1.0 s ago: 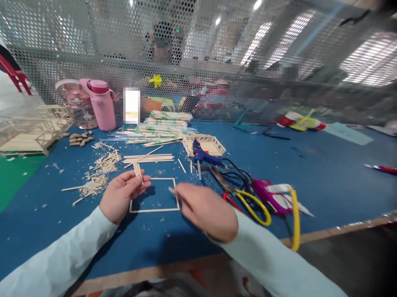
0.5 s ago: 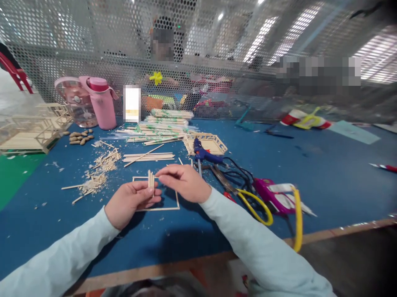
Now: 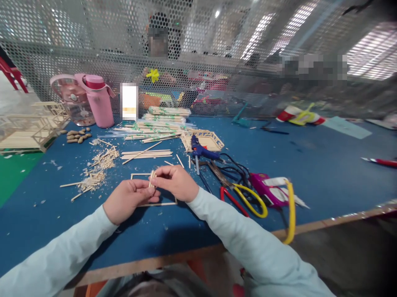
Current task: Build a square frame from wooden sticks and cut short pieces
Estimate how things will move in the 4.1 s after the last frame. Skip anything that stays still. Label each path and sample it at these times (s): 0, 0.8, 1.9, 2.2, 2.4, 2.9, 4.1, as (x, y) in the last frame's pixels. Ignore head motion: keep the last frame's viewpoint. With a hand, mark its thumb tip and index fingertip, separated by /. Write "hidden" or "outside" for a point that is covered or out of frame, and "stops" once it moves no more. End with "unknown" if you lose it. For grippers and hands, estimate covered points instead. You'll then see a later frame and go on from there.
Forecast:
bunch of short wooden sticks: (152, 181) (154, 179) (145, 172) (147, 174) (147, 174) (148, 173) (147, 181)
scissors with red and yellow handles: (233, 191) (233, 191) (224, 189) (238, 197) (231, 207) (202, 205) (218, 194)
blue-handled cutting pliers: (207, 173) (207, 173) (207, 173) (207, 173) (207, 173) hidden (165, 158)
left hand: (188, 190)/(186, 191) (174, 172)/(176, 167) (184, 179)/(184, 180) (184, 180)/(184, 180) (184, 181)/(184, 182) (185, 182)/(184, 183) (180, 186)/(182, 194)
right hand: (178, 182)/(179, 183) (182, 173)/(185, 176) (264, 200)/(257, 181) (270, 202)/(263, 185) (263, 212)/(254, 196) (237, 207)/(233, 193) (218, 206)/(219, 187)

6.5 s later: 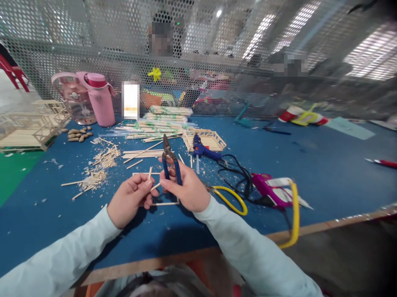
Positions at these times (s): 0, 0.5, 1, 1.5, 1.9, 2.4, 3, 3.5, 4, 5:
bunch of short wooden sticks: (151, 178) (145, 168) (148, 173) (149, 174) (151, 176) (149, 175) (148, 174) (137, 169) (147, 170) (157, 186)
blue-handled cutting pliers: (169, 158) (166, 172) (162, 174) (163, 176) (164, 177) (164, 177) (161, 175) (150, 167) (160, 162) (159, 157)
left hand: (188, 182)/(184, 186) (175, 174)/(178, 177) (176, 178)/(183, 173) (178, 179)/(186, 175) (179, 180)/(186, 176) (178, 180)/(186, 175) (178, 179)/(185, 177) (171, 171)/(176, 174) (177, 171)/(179, 177) (192, 187)/(190, 196)
right hand: (189, 182)/(186, 162) (205, 195)/(189, 164) (206, 196)/(188, 167) (207, 196)/(191, 168) (210, 199)/(189, 169) (209, 199)/(188, 169) (204, 194)/(188, 170) (198, 176)/(187, 154) (202, 190)/(179, 170) (186, 184)/(176, 163)

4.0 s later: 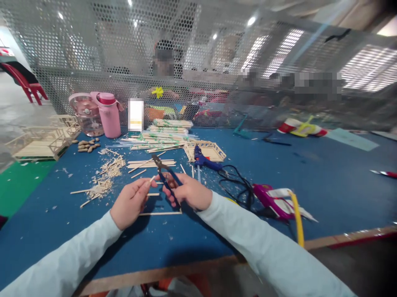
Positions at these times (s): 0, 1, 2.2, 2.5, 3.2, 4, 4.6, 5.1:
bunch of short wooden sticks: (152, 180) (161, 195) (160, 194) (160, 193) (164, 197) (160, 189) (152, 182) (151, 182)
blue-handled cutting pliers: (164, 172) (164, 168) (178, 164) (174, 165) (178, 160) (173, 165) (168, 170) (169, 185)
left hand: (180, 181)/(182, 187) (195, 196)/(193, 206) (192, 196)/(194, 199) (193, 195)/(192, 201) (196, 205)/(199, 206) (192, 195)/(193, 204) (188, 189)/(188, 191) (186, 186)/(188, 188)
right hand: (204, 200)/(182, 180) (189, 194)/(179, 173) (186, 188)/(192, 170) (185, 189)/(189, 172) (190, 190)/(192, 171) (187, 193)/(189, 173) (193, 189)/(186, 169) (212, 205)/(189, 179)

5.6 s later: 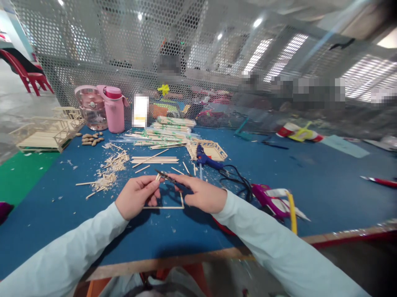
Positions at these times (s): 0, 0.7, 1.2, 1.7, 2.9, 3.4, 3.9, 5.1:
bunch of short wooden sticks: (158, 178) (146, 178) (153, 181) (149, 179) (160, 180) (163, 186) (159, 188) (164, 174)
blue-handled cutting pliers: (172, 181) (171, 179) (170, 182) (163, 177) (183, 153) (171, 167) (174, 161) (181, 153)
left hand: (193, 183)/(193, 185) (183, 176)/(180, 189) (185, 180)/(176, 198) (184, 178)/(175, 197) (193, 184)/(190, 191) (199, 192)/(197, 200) (194, 186)/(197, 196) unknown
right hand: (215, 199)/(192, 176) (208, 196)/(192, 174) (209, 199)/(191, 177) (201, 195)/(193, 170) (205, 177)/(198, 157) (191, 187)/(189, 173) (192, 184)/(191, 168) (196, 172)/(198, 159)

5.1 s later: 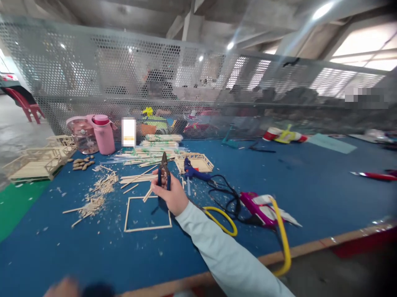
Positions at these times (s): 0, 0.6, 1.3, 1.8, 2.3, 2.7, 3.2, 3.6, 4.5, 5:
bunch of short wooden sticks: (148, 195) (153, 195) (153, 197) (151, 189) (148, 189) (148, 195) (153, 202) (150, 203) (145, 191) (146, 193)
blue-handled cutting pliers: (164, 172) (169, 171) (167, 172) (164, 166) (158, 172) (160, 177) (161, 179) (161, 177) (163, 183) (157, 191)
right hand: (179, 189)/(182, 176) (180, 190)/(182, 178) (180, 191)/(180, 179) (184, 184)/(184, 170) (181, 188)/(180, 175) (182, 192)/(180, 180) (181, 195)/(181, 181) (179, 194)/(181, 180) (197, 193)/(184, 174) (197, 199)/(181, 179)

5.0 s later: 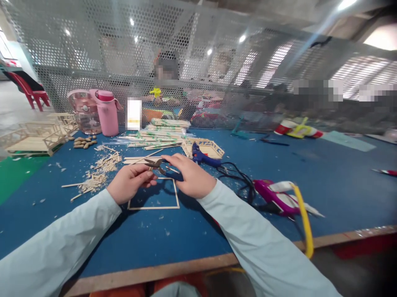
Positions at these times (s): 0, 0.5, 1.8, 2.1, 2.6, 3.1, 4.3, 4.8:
bunch of short wooden sticks: (151, 168) (145, 161) (150, 172) (151, 172) (157, 178) stops
scissors with red and yellow handles: (216, 223) (216, 223) (211, 205) (231, 183) (183, 191) (180, 189) (175, 181) (175, 182)
blue-handled cutting pliers: (163, 168) (211, 162) (212, 188) (212, 188) hidden hidden hidden hidden
left hand: (189, 176)/(185, 177) (180, 166)/(178, 164) (183, 173)/(186, 172) (185, 175)/(188, 174) (195, 186)/(193, 184) (196, 189)/(194, 191) (189, 183)/(190, 189) (184, 185)/(189, 192)
right hand: (204, 181)/(188, 160) (237, 174)/(237, 159) (252, 211)/(235, 190) (252, 193)/(242, 176) (202, 204)/(203, 185) (200, 213)/(201, 183) (209, 190)/(197, 176) (209, 190)/(199, 179)

